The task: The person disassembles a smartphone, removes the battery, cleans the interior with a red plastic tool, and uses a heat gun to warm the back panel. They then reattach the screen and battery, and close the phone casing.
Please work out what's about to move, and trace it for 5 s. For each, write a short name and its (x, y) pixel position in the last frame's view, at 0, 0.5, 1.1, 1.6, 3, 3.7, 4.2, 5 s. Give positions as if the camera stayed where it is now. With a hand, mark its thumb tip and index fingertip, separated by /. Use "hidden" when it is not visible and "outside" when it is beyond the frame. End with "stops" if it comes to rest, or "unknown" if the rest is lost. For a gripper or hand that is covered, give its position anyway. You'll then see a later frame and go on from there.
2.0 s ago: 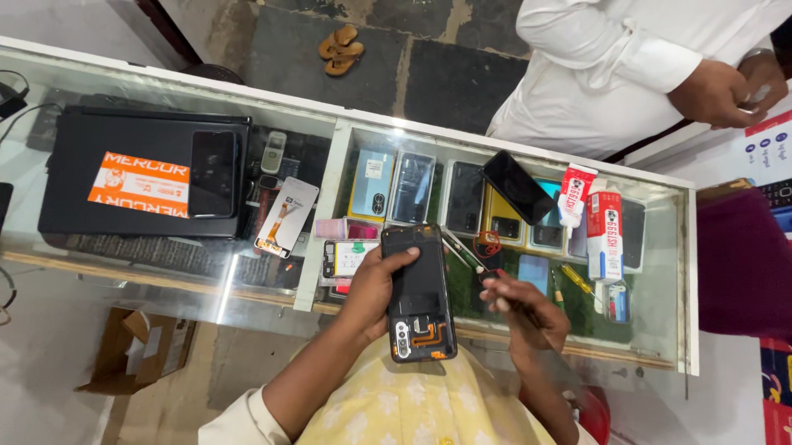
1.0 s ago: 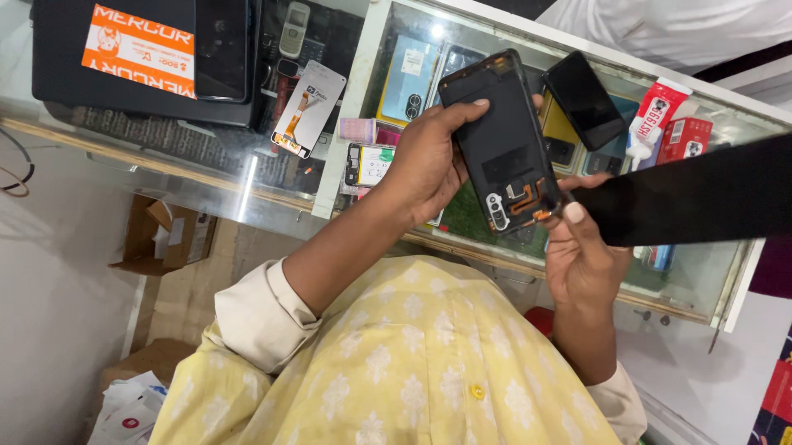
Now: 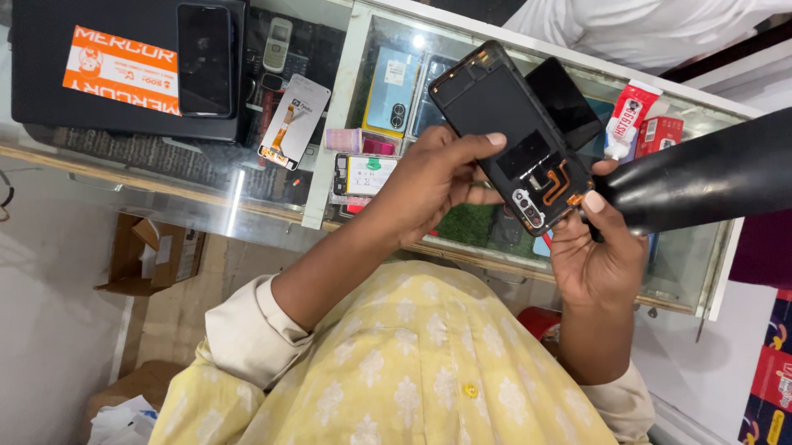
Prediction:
black phone back cover with orange flex cable: (510, 138) (512, 149) (488, 180) (491, 198) (473, 202) (428, 204) (459, 219) (467, 203)
thin black flexible sheet: (699, 173) (716, 192) (692, 258) (553, 290) (628, 257) (587, 242) (690, 276) (622, 222)
left hand: (494, 135)/(503, 144) (499, 148)/(517, 161) (501, 197)/(503, 190) (508, 220)/(514, 200) (490, 216)/(485, 204) (441, 214)/(431, 188) (468, 227)/(463, 202) (464, 208)/(463, 201)
right hand: (589, 201)/(597, 170) (593, 216)/(601, 183) (560, 217)/(591, 198) (551, 209)/(583, 208) (542, 242)/(572, 228) (554, 265)/(545, 254) (685, 298)/(684, 321) (539, 251)/(538, 220)

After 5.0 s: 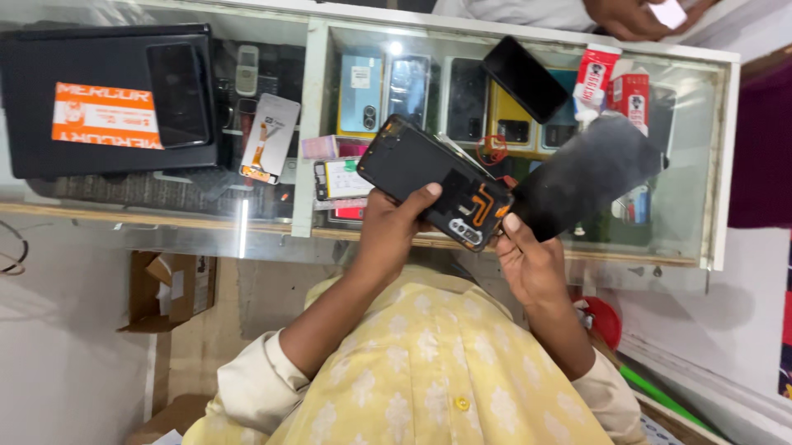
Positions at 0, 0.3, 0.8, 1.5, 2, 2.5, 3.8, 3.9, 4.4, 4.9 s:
black phone back cover with orange flex cable: (436, 183) (442, 178) (456, 220) (473, 223) (475, 234) (482, 236) (461, 231) (461, 234) (451, 226) (448, 214)
thin black flexible sheet: (587, 177) (597, 159) (589, 123) (593, 212) (577, 158) (559, 145) (621, 210) (622, 209) (633, 201) (664, 248)
left hand: (433, 187)/(433, 183) (423, 179)/(425, 172) (424, 183)/(440, 177) (457, 211)/(464, 206) (461, 223)/(467, 216) (466, 227)/(464, 224) (448, 225)/(456, 203) (451, 227)/(460, 196) (454, 217)/(453, 204) (453, 206)/(452, 183)
right hand: (513, 218)/(509, 190) (501, 208)/(514, 177) (519, 190)/(522, 169) (488, 194)/(543, 143) (472, 210)/(520, 149) (475, 215)/(515, 153) (497, 232)/(519, 204) (497, 232)/(517, 204) (527, 221)/(525, 199) (546, 242)/(555, 207)

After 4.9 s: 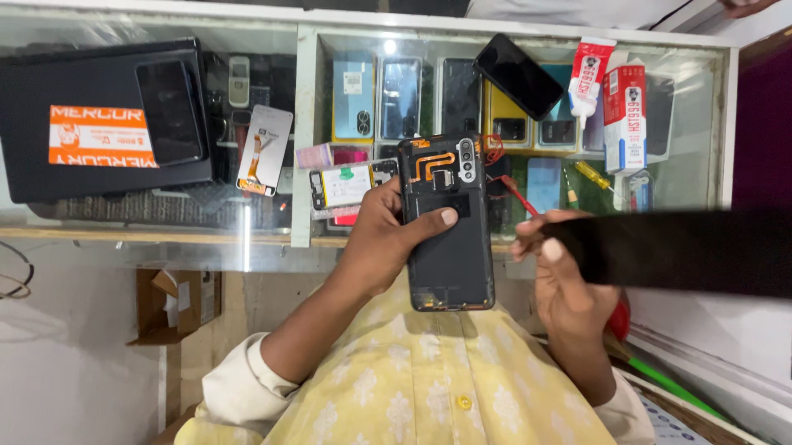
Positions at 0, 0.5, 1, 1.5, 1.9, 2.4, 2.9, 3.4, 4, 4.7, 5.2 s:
black phone back cover with orange flex cable: (447, 222) (463, 235) (465, 193) (485, 139) (471, 131) (488, 160) (496, 168) (496, 175) (494, 179) (433, 203) (423, 209)
thin black flexible sheet: (674, 251) (579, 369) (640, 362) (743, 268) (702, 205) (712, 183) (703, 140) (704, 125) (731, 187) (688, 187) (637, 222)
left hand: (452, 215)/(449, 190) (470, 224)/(494, 196) (451, 81)/(490, 126) (453, 173)/(444, 39) (476, 161)/(443, 38) (511, 173)/(474, 92) (513, 171)/(490, 97) (507, 177)/(496, 105) (498, 179)/(496, 101) (385, 168)/(465, 109) (381, 193)/(436, 104)
right hand: (550, 248)/(558, 211) (534, 240)/(556, 242) (560, 225)/(587, 210) (537, 190)/(573, 158) (524, 215)/(561, 202) (595, 204)/(597, 157) (520, 198)/(538, 158) (520, 203)/(543, 157) (606, 196)/(591, 160) (591, 215)/(592, 182) (518, 232)/(526, 228)

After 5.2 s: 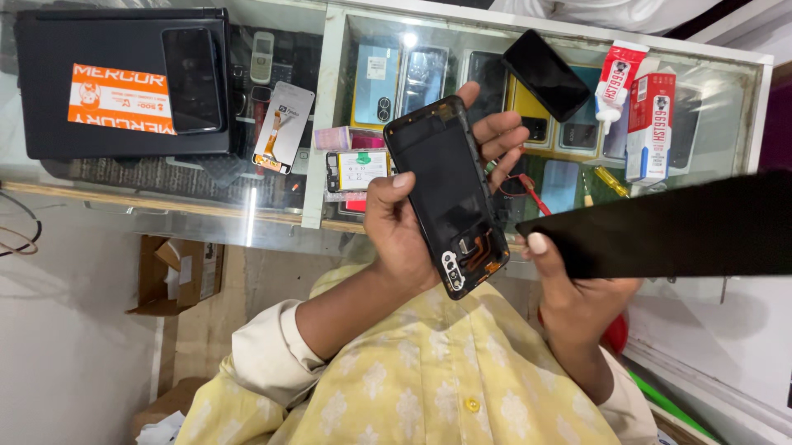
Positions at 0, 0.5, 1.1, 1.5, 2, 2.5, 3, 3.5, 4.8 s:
black phone back cover with orange flex cable: (447, 198) (453, 203) (463, 194) (473, 193) (484, 185) (483, 197) (441, 223) (409, 207) (493, 236)
thin black flexible sheet: (662, 231) (651, 195) (653, 233) (616, 209) (628, 204) (680, 280) (654, 176) (516, 197) (453, 195)
left hand: (408, 176)/(470, 93) (421, 194)/(475, 100) (426, 194)/(486, 104) (432, 209)/(500, 111) (433, 198)/(520, 97) (428, 196)/(518, 97) (384, 202)/(481, 118) (349, 186)/(427, 106) (432, 237)/(443, 221)
right hand: (537, 231)/(546, 229) (513, 218)/(529, 210) (518, 250)/(530, 250) (476, 247)/(503, 211) (483, 244)/(519, 194) (553, 252)/(627, 233) (563, 221)/(592, 194) (489, 233)/(492, 215) (565, 241)/(520, 192)

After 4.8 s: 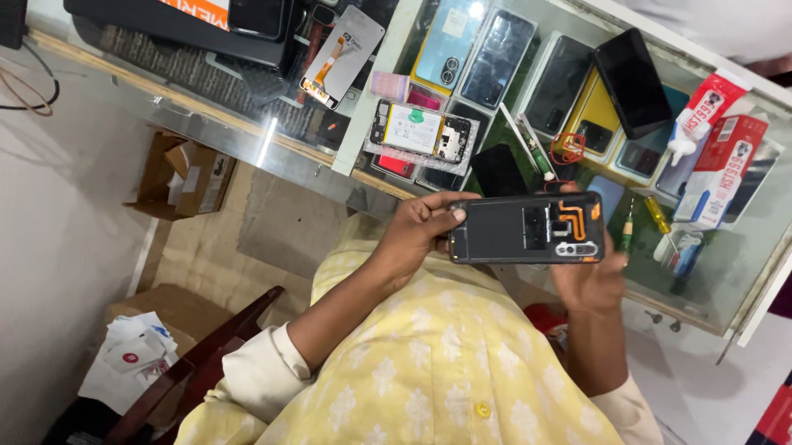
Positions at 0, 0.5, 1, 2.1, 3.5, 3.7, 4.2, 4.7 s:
black phone back cover with orange flex cable: (526, 229) (609, 210) (593, 213) (549, 236) (515, 135) (502, 130) (496, 136) (458, 166)
open phone body with white battery: (421, 131) (421, 131) (426, 134) (417, 147) hidden hidden hidden hidden
left hand: (462, 212)/(476, 200) (485, 205)/(495, 188) (409, 154)/(430, 114) (433, 143)/(445, 120) (476, 115)/(515, 98) (480, 124)/(507, 101) (472, 111)/(500, 102) (434, 128)/(467, 107)
right hand: (602, 254)/(567, 193) (589, 264)/(575, 174) (573, 255)/(563, 178) (595, 292)/(514, 193) (468, 171)/(556, 121) (457, 163)/(549, 111) (510, 155)/(549, 122) (499, 180)/(520, 154)

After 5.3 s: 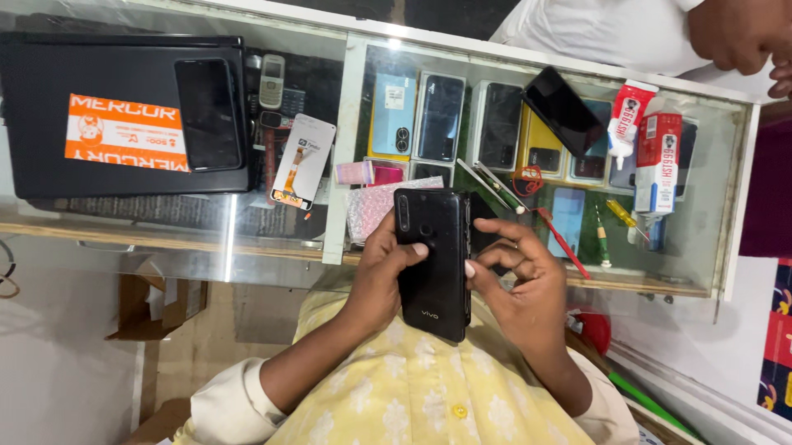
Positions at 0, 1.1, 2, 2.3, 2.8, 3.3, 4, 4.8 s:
black phone back cover with orange flex cable: (432, 263) (448, 265) (454, 280) (454, 284) (455, 282) (452, 283) (451, 280) (454, 288)
open phone body with white battery: (463, 266) (480, 266) (490, 277) (492, 281) (495, 238) (495, 242) hidden hidden
left hand: (424, 249)/(432, 208) (448, 257)/(455, 204) (455, 280)/(462, 215) (456, 287)/(461, 217) (496, 337)/(437, 190) (496, 325)/(431, 187) (489, 311)/(435, 185) (488, 331)/(415, 191)
right hand: (468, 266)/(480, 223) (478, 250)/(489, 223) (489, 252)/(512, 238) (490, 254)/(523, 233) (489, 264)/(504, 251) (487, 266)/(522, 240) (483, 248)/(495, 213) (487, 262)/(501, 226)

